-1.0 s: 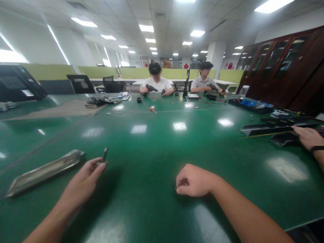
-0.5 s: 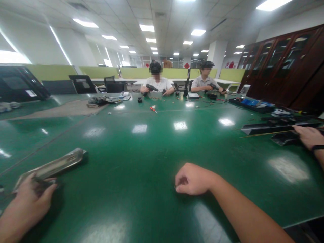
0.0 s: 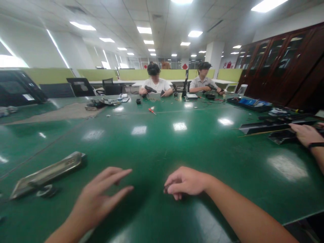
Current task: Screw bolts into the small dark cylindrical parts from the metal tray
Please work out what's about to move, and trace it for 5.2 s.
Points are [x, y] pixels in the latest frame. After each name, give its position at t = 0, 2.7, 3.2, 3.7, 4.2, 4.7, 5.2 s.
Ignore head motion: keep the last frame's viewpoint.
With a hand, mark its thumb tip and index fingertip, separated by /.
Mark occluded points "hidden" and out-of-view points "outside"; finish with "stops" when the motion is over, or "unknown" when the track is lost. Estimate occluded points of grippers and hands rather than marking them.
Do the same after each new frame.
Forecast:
small dark cylindrical roll: [47, 191] hidden [134, 162] [158, 186] [158, 191] stops
right hand: [166, 194]/[164, 196] [169, 214]/[162, 196] [180, 163]/[172, 167] [172, 187]/[170, 176] [172, 208]/[172, 193] [171, 198]/[171, 198] [169, 196]/[172, 199]

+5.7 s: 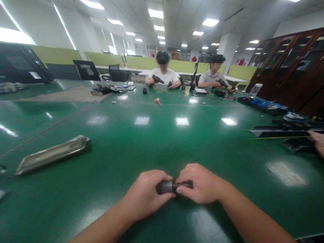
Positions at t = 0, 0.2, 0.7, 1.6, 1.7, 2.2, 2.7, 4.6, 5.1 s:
small dark cylindrical roll: [167, 187] [166, 187] [165, 185] [164, 184] [163, 184] [163, 183] [162, 182] hidden hidden
right hand: [177, 192]/[180, 195] [178, 191]/[181, 194] [178, 191]/[181, 193] [178, 190]/[181, 190] [178, 189]/[181, 189] [180, 187]/[181, 187] [181, 185]/[182, 186] stops

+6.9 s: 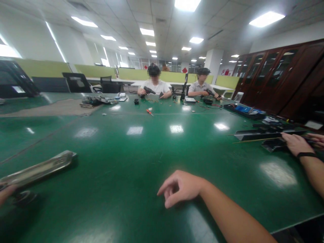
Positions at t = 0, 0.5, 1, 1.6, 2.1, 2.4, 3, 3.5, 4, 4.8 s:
small dark cylindrical roll: [24, 198] hidden hidden [150, 192] [152, 195] [154, 197] [153, 195] [153, 194] [153, 193] [151, 191]
right hand: [166, 216]/[157, 198] [167, 219]/[156, 200] [164, 199]/[158, 183] [163, 197]/[162, 184] [164, 202]/[162, 195] [163, 200]/[164, 199] [163, 199]/[162, 199] [164, 198]/[163, 198] [165, 197]/[165, 197] [168, 194]/[167, 194]

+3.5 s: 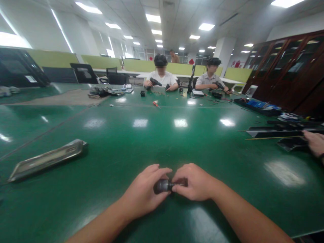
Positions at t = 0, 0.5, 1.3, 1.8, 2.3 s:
right hand: [174, 190]/[173, 190] [175, 190]/[174, 189] [178, 187]/[177, 186] [179, 186]/[178, 186] [180, 185]/[179, 185]

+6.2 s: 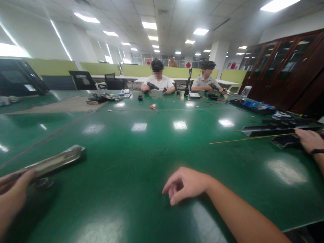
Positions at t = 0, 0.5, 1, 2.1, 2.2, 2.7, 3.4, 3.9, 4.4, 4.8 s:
small dark cylindrical roll: [44, 184] [72, 169] [87, 161] [157, 196] [156, 196] [157, 195] [156, 193] [155, 192] [154, 190] [153, 190]
right hand: [172, 214]/[162, 197] [173, 216]/[162, 198] [172, 198]/[165, 186] [167, 208]/[167, 200] [166, 202]/[166, 200] [167, 197]/[167, 197] [169, 196]/[169, 196] [170, 195]/[170, 194] [173, 193]/[172, 192] [173, 190]/[172, 190]

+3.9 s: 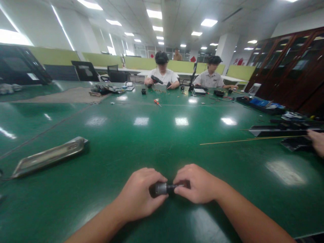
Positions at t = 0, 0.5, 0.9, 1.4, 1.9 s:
right hand: [176, 192]/[175, 192] [178, 190]/[177, 189] [178, 188]/[177, 187] [179, 186]/[179, 186] [180, 186]/[179, 185]

